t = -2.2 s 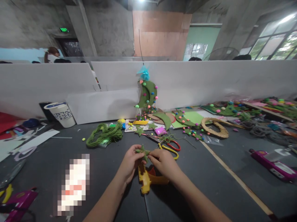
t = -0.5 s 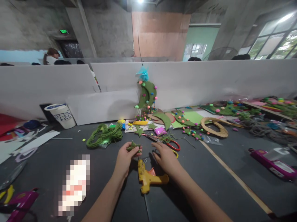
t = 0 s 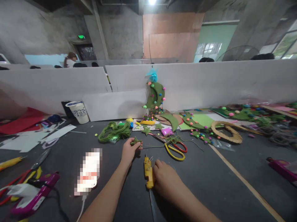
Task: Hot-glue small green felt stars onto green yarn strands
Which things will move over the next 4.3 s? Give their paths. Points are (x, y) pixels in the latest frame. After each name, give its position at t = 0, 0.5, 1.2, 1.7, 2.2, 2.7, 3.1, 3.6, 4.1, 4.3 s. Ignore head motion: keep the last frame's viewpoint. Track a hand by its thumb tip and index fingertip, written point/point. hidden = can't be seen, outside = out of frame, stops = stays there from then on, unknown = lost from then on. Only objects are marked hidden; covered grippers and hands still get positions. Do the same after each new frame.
small green star with yarn strand: (135, 142) (142, 145) (143, 146) (142, 146) (142, 146) (142, 146) (142, 145) (133, 141) (145, 147) (147, 147)
yellow hot glue gun: (149, 173) (167, 148) (167, 150) (166, 151) (166, 150) (166, 151) (167, 149) (153, 167) (156, 167) (156, 167)
left hand: (142, 142)/(139, 142) (148, 146)/(146, 146) (150, 146)/(146, 146) (150, 146)/(145, 147) (149, 147)/(145, 147) (149, 147)/(146, 147) (149, 146)/(146, 146) (140, 141)/(137, 140) (152, 148)/(150, 148) (153, 149)/(150, 147)
right hand: (158, 177)/(154, 175) (163, 152)/(162, 157) (161, 153)/(159, 155) (160, 153)/(158, 156) (160, 153)/(158, 157) (160, 154)/(158, 156) (161, 152)/(161, 153) (162, 175)/(157, 172) (155, 151)/(153, 147) (156, 152)/(156, 151)

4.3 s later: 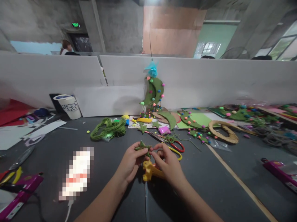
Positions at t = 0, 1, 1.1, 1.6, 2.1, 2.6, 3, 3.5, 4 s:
small green star with yarn strand: (142, 147) (149, 153) (149, 154) (147, 158) (152, 153) (151, 155) (149, 161) (147, 161) (147, 152)
left hand: (149, 149)/(147, 148) (150, 154)/(150, 148) (149, 155)/(151, 148) (152, 156)/(155, 160) (156, 154)/(154, 153) (153, 152)/(153, 153) (151, 159)/(155, 160) (151, 155)/(156, 165) (152, 151)/(151, 151)
right hand: (152, 153)/(153, 152) (155, 155)/(154, 157) (155, 154)/(154, 151) (154, 159)/(152, 159) (158, 152)/(158, 155) (157, 151)/(158, 154) (155, 156)/(155, 157) (154, 158)/(154, 160) (155, 153)/(155, 156)

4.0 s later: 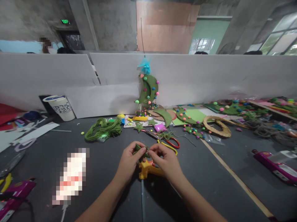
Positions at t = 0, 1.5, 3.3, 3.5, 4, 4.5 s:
small green star with yarn strand: (142, 151) (140, 150) (141, 156) (141, 152) (142, 158) (140, 154)
right hand: (149, 152)/(150, 154) (151, 155)/(153, 158) (150, 157)/(150, 161) (151, 155)/(149, 158) (150, 157)/(148, 162) (150, 157)/(150, 161)

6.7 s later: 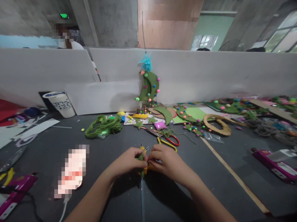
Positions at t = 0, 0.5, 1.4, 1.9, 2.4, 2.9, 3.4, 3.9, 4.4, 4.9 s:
small green star with yarn strand: (141, 159) (140, 154) (140, 152) (141, 153) (140, 153) (141, 151) (140, 150) stops
left hand: (147, 166)/(147, 164) (148, 160)/(148, 159) (146, 151)/(146, 150) (147, 153)/(147, 152) (147, 151)/(146, 152) (148, 151)/(147, 152) (147, 151)/(146, 152) (147, 151)/(147, 152) (148, 150)/(147, 151) (146, 147)/(145, 148)
right hand: (150, 161)/(151, 164) (150, 156)/(151, 160) (150, 154)/(148, 157) (149, 155)/(149, 161) (148, 152)/(148, 157) (150, 150)/(151, 152) (150, 147)/(150, 153) (149, 147)/(151, 151) (149, 148)/(151, 152) (149, 148)/(148, 147)

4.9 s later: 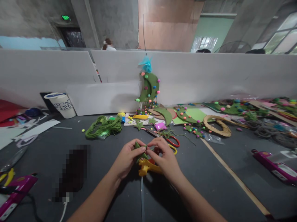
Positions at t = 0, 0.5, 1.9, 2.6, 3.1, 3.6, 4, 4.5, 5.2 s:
small green star with yarn strand: (140, 150) (141, 152) (141, 148) (143, 155) (148, 154) (146, 155) (144, 161) (143, 158) (142, 148)
left hand: (146, 148)/(145, 148) (148, 150)/(145, 149) (148, 149)/(147, 148) (147, 151)/(148, 153) (147, 148)/(148, 149) (147, 148)/(145, 149) (149, 154)/(149, 156) (148, 151)/(149, 149) (142, 147)/(142, 146)
right hand: (149, 149)/(148, 148) (148, 152)/(151, 155) (150, 149)/(151, 150) (150, 151)/(148, 150) (153, 150)/(154, 152) (151, 149)/(152, 151) (150, 153)/(150, 152) (150, 151)/(149, 152) (145, 159)/(139, 158)

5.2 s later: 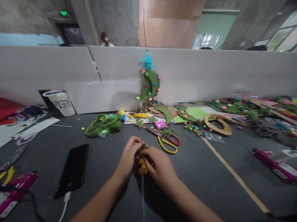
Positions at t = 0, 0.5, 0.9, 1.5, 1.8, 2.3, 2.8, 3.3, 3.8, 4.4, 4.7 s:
small green star with yarn strand: (142, 147) (139, 145) (132, 140) (113, 133) (119, 136) (137, 143) (136, 143) (136, 143) (136, 143) (135, 145) (145, 152)
yellow hot glue gun: (143, 166) (144, 164) (145, 163) (146, 166) (160, 153) (161, 145) (160, 146) (160, 145) (159, 146) (151, 154) (152, 157)
left hand: (143, 145)/(143, 145) (146, 146)/(143, 145) (135, 137)/(132, 138) (117, 129)/(112, 130) (121, 130)/(117, 131) (140, 139)/(137, 140) (140, 139)/(137, 140) (140, 139)/(137, 140) (140, 139)/(137, 141) (137, 139)/(135, 140) (147, 147)/(147, 149)
right hand: (145, 157)/(139, 157) (141, 164)/(133, 159) (152, 159)/(149, 160) (154, 170)/(150, 165) (157, 166)/(150, 161) (155, 149)/(153, 152) (154, 150)/(152, 152) (153, 150)/(151, 150) (153, 150)/(151, 151) (159, 162)/(153, 153) (154, 146)/(152, 149)

